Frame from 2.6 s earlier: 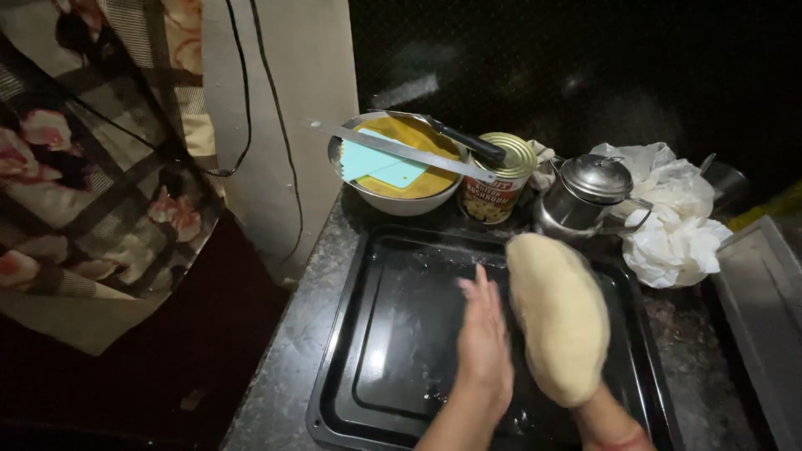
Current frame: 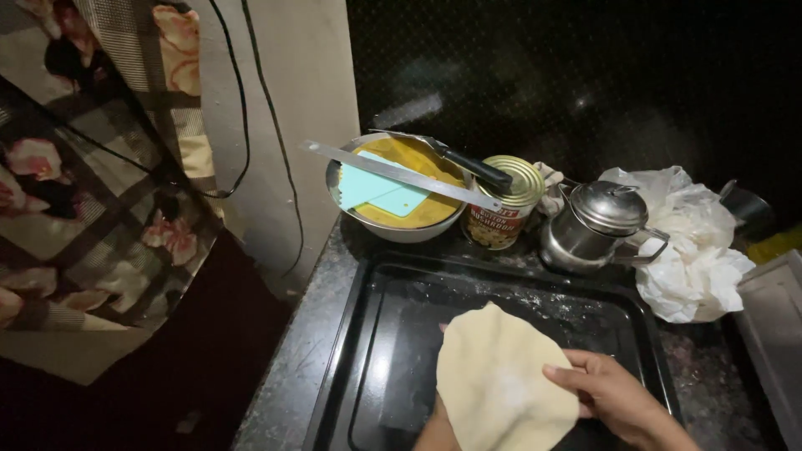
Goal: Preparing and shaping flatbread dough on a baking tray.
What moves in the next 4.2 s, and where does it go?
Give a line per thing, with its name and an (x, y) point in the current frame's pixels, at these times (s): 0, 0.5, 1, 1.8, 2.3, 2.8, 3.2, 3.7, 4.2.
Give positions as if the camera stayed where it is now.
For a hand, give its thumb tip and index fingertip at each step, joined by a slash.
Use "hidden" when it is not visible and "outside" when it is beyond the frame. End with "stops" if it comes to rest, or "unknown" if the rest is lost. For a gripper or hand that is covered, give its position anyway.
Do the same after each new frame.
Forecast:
left hand: (444, 404)/(492, 384) (439, 297)/(492, 298) (451, 260)/(495, 295) (445, 276)/(464, 283) (441, 292)/(456, 291) (448, 369)/(421, 385) (455, 405)/(410, 375) (460, 318)/(453, 291) (430, 298)/(449, 282)
right hand: (549, 363)/(535, 371) (550, 367)/(542, 371) (540, 347)/(548, 329) (487, 387)/(503, 331) (525, 413)/(538, 347) (539, 388)/(558, 379) (551, 387)/(573, 359) (496, 421)/(519, 349) (494, 394)/(521, 326)

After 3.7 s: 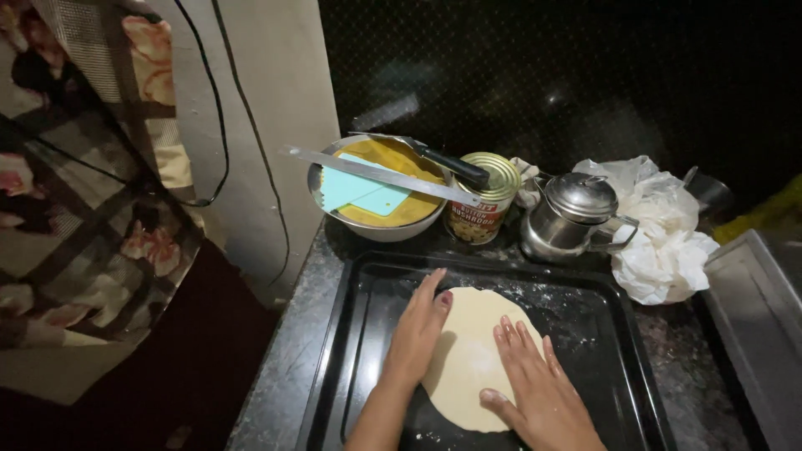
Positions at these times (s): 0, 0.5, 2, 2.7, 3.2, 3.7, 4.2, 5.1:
round flatbread dough: (481, 358) (480, 358) (501, 372) stops
steel pot lid: (581, 197) (581, 197) (581, 197) (579, 194) (587, 194) (620, 185) (560, 299) (538, 337)
left hand: (446, 297)/(439, 273) (416, 280)/(435, 266) (413, 286)/(434, 271) (414, 279)/(436, 268) (467, 273)/(473, 267) (549, 258)/(539, 250) (525, 225)/(561, 236) (519, 310)/(533, 308)
right hand: (485, 393)/(503, 325) (481, 367)/(504, 303) (453, 430)/(453, 355) (573, 217)/(594, 173) (601, 184)/(610, 189) (644, 159)/(639, 169) (586, 221)/(581, 229) (535, 238)/(537, 251)

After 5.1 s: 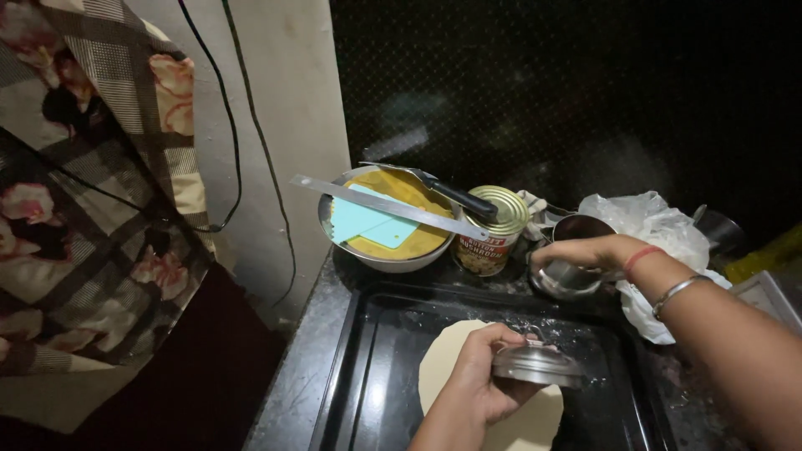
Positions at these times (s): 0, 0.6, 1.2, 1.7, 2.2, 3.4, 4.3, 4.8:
steel pot lid: (536, 365) (550, 365) (520, 304) (613, 243) (604, 248) (582, 240) stops
left hand: (518, 337)/(533, 335) (527, 336)/(562, 342) (497, 282)/(519, 279) (614, 218)/(612, 217) (612, 235)/(603, 221) (417, 346)/(414, 320) stops
right hand: (535, 266)/(538, 278) (558, 254)/(558, 264) (597, 224)/(614, 237) (535, 349)/(542, 367) (526, 378)/(533, 402) (469, 416)/(480, 349) (502, 352)/(507, 339) outside/(430, 412)

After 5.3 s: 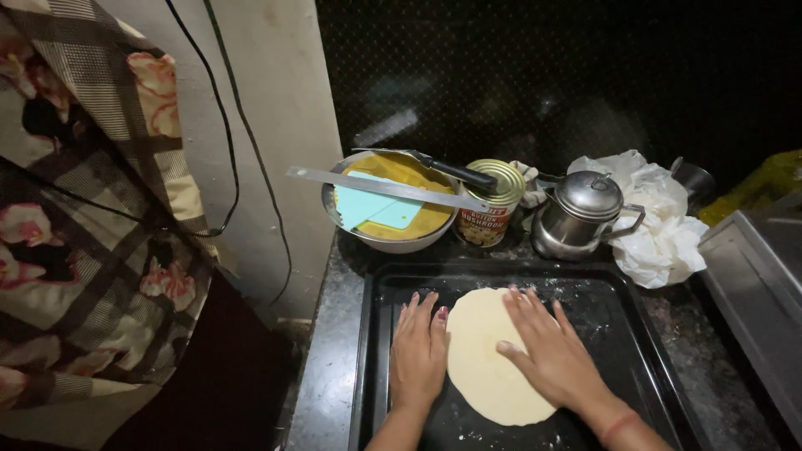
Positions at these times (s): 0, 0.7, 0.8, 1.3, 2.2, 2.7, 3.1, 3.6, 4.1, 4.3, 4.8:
left hand: (441, 313)/(433, 295) (440, 313)/(433, 295) (441, 312)/(434, 294) (442, 312)/(433, 295) (444, 312)/(437, 297) (444, 311)/(438, 298) (444, 312)/(439, 297) (443, 310)/(439, 297) (440, 309)/(440, 297) (443, 311)/(438, 297) (464, 290)/(466, 281)
right hand: (500, 349)/(507, 295) (451, 373)/(456, 314) (456, 405)/(453, 342) (485, 424)/(466, 347) (513, 340)/(494, 360) (489, 355)/(510, 309) (464, 373)/(467, 314) (512, 393)/(537, 334) (467, 415)/(460, 350) (517, 423)/(505, 377) (523, 346)/(538, 303)

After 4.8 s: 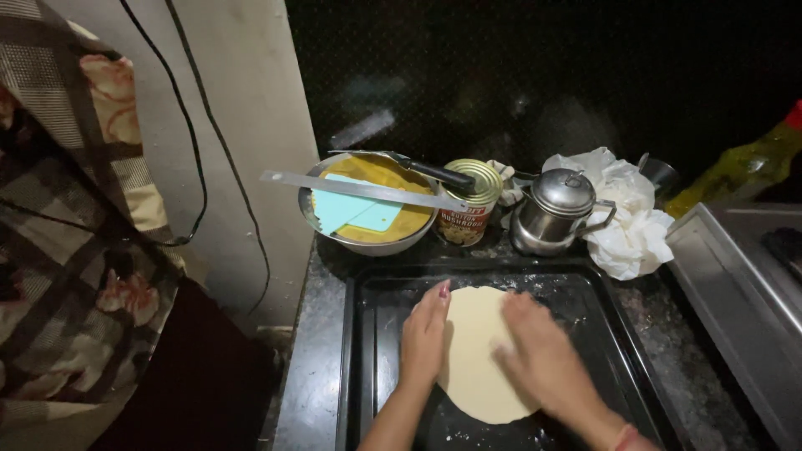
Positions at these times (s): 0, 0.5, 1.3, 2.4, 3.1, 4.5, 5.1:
steel pot lid: (563, 190) (573, 196) (565, 164) (563, 172) (589, 168) (570, 188) (570, 188)
left hand: (441, 293)/(443, 283) (572, 212)/(571, 202) (549, 137)/(552, 144) (560, 149)/(532, 162) (601, 160)/(566, 150) (486, 262)/(478, 249) (413, 309)/(410, 301)
right hand: (501, 345)/(514, 302) (590, 250)/(585, 231) (620, 183)/(608, 183) (532, 178)/(515, 185) (608, 212)/(627, 232) (515, 419)/(497, 382) (474, 339)/(473, 287)

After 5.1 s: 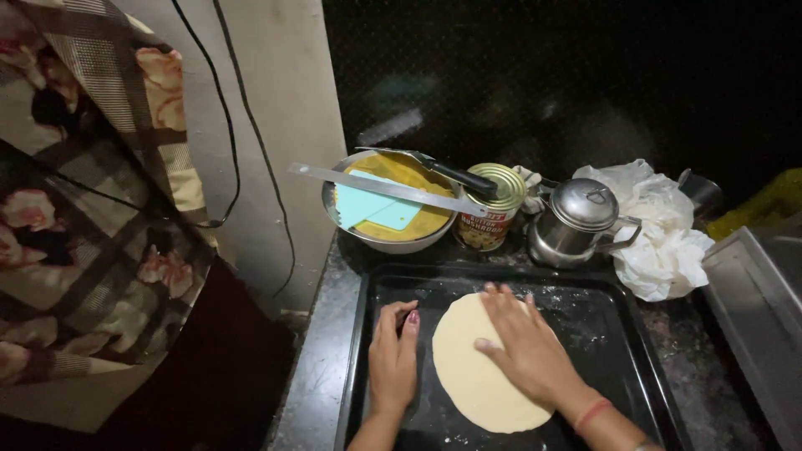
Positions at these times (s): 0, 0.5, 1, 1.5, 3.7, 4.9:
left hand: (409, 317)/(409, 308) (408, 316)/(407, 312) (412, 317)/(410, 313) (418, 322)/(413, 312) (437, 300)/(442, 284) (443, 303)/(451, 295)
right hand: (471, 353)/(476, 299) (456, 307)/(443, 324) (455, 432)/(448, 367) (463, 395)/(448, 349) (468, 391)/(455, 359) (500, 409)/(489, 376)

